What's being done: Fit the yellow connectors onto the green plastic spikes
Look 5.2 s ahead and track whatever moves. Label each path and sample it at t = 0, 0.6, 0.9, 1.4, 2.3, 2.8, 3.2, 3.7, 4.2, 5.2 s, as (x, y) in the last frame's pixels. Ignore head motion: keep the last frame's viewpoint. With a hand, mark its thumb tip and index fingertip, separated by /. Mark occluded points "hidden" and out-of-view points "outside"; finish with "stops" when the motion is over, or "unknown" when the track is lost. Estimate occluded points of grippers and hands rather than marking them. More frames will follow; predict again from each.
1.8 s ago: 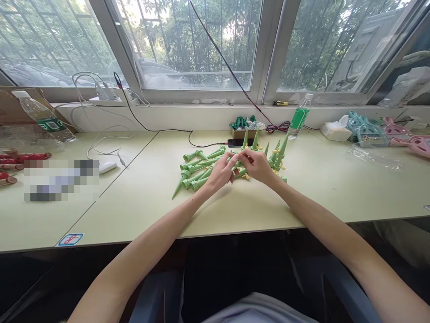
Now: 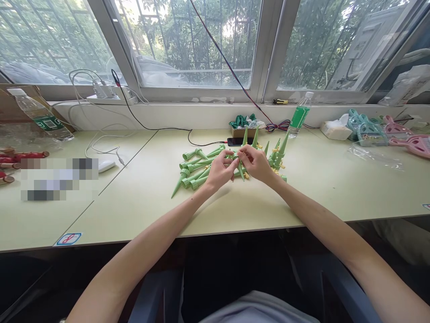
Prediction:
green plastic spike: (239, 165) (240, 165) (240, 166) (240, 167) (240, 166) (240, 165) (240, 162) (236, 161) (235, 158) (236, 156)
left hand: (242, 159)/(236, 157) (243, 159)/(235, 156) (242, 159)/(235, 157) (243, 160)/(236, 157) (242, 161)/(234, 158) (242, 161)/(235, 158) (235, 151)/(233, 155) (231, 147)/(230, 157) (233, 149)/(233, 161) (246, 163)/(235, 149)

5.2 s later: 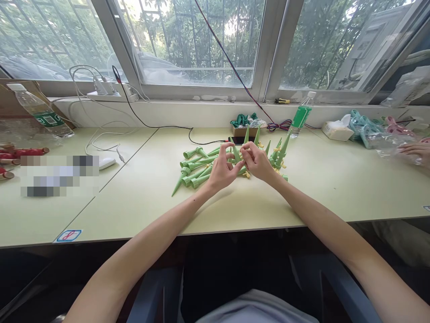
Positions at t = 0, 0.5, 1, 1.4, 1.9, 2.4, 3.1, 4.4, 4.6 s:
left hand: (248, 162)/(236, 148) (245, 162)/(237, 150) (242, 163)/(237, 153) (237, 151)/(238, 155) (236, 148)/(236, 159) (236, 146)/(238, 159) (240, 148)/(240, 160) (245, 159)/(242, 155) (246, 160)/(242, 155)

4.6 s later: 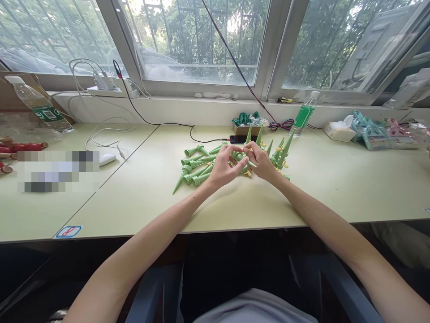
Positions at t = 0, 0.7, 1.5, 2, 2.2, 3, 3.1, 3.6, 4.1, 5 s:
left hand: (248, 159)/(244, 154) (248, 161)/(244, 154) (246, 164)/(245, 154) (244, 163)/(242, 154) (243, 161)/(241, 154) (242, 156)/(240, 150) (242, 155)/(240, 150) (246, 153)/(238, 151) (249, 152)/(237, 160) (248, 159)/(242, 157)

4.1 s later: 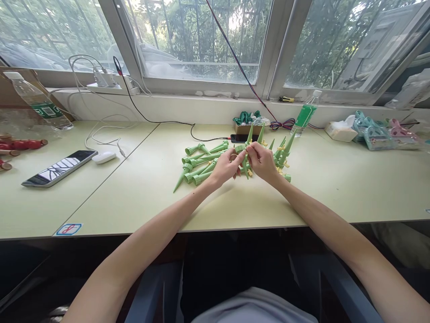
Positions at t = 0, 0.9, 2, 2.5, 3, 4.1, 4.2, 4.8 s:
green plastic spike: (244, 162) (244, 152) (241, 154) (242, 156) (241, 150) (242, 147) (242, 147) (239, 153)
left hand: (250, 151)/(238, 159) (249, 158)/(243, 156) (240, 144)/(244, 155) (245, 149)/(245, 152) (248, 157)/(241, 144) (246, 157)/(243, 149) (246, 154)/(243, 149) (237, 142)/(240, 150)

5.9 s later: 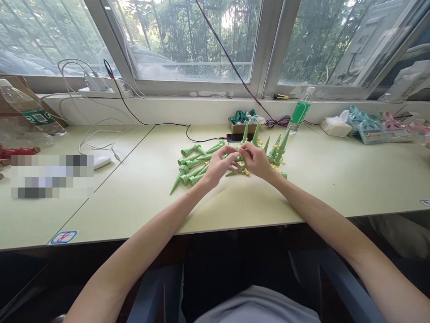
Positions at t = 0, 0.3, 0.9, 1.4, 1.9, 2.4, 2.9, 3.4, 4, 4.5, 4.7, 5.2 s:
green plastic spike: (237, 159) (236, 158) (238, 159) (239, 161) (243, 163) (241, 161) (238, 153) (239, 150) (238, 154) (241, 158) (237, 152) (240, 151)
left hand: (241, 153)/(239, 154) (244, 157)/(240, 154) (246, 161)/(240, 151) (238, 149)/(231, 160) (243, 152)/(239, 171) (246, 156)/(235, 170) (247, 155)/(233, 169) (236, 144)/(241, 168) (234, 143)/(244, 169) (245, 151)/(238, 164) (249, 158)/(239, 164) (240, 159)/(238, 164)
right hand: (239, 149)/(242, 156) (239, 149)/(242, 156) (239, 148)/(243, 155) (240, 147)/(244, 155) (242, 145)/(246, 154) (243, 145)/(247, 155) (244, 145)/(248, 156) (246, 143)/(247, 153) (243, 146)/(246, 156) stops

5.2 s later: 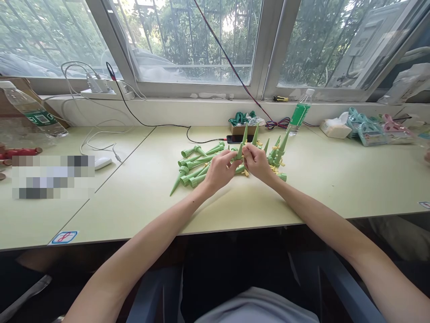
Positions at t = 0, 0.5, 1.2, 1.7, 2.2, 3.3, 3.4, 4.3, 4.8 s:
green plastic spike: (240, 153) (236, 154) (236, 153) (234, 150) (234, 152) (242, 160) (244, 164) (234, 170) (234, 169)
left hand: (240, 161)/(237, 165) (247, 159)/(235, 168) (244, 160)/(233, 167) (241, 159)/(241, 161) (241, 160)/(240, 166) (246, 169)/(239, 171) (246, 173)/(239, 174) (240, 153)/(234, 160) (237, 152)/(230, 164)
right hand: (242, 147)/(246, 158) (240, 149)/(246, 159) (240, 150)/(245, 160) (232, 159)/(241, 160) (231, 162)/(242, 165) (249, 142)/(246, 152) (250, 140)/(246, 152) (247, 157)/(246, 160) (252, 163)/(247, 166)

